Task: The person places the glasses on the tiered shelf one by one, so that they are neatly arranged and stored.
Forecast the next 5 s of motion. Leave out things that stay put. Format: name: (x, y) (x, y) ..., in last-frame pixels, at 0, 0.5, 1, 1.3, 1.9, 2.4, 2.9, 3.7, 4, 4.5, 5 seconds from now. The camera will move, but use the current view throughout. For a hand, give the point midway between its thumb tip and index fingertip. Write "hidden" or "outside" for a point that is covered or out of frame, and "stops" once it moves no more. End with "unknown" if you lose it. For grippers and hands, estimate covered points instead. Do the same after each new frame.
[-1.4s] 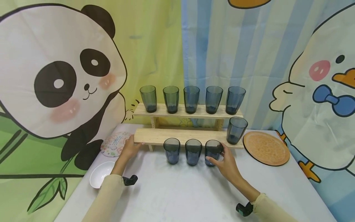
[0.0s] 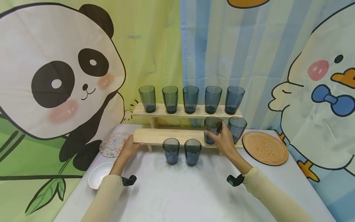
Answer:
dark blue drinking glass: (192, 152) (192, 152) (192, 152) (192, 152) (193, 152) (193, 151) (192, 141) (185, 127) stops
right hand: (210, 126) (210, 125) (214, 128) (213, 143) (191, 150) (190, 152) (189, 139) (182, 125) (183, 125) (184, 125) (187, 128)

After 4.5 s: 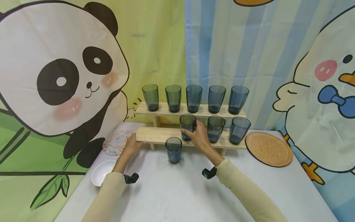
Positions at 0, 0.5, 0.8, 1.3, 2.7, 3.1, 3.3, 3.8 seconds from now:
dark blue drinking glass: (174, 150) (174, 150) (174, 150) (174, 150) (163, 136) (160, 128) stops
right hand: (187, 125) (190, 128) (180, 144) (172, 146) (160, 131) (158, 124) (157, 122) (159, 120)

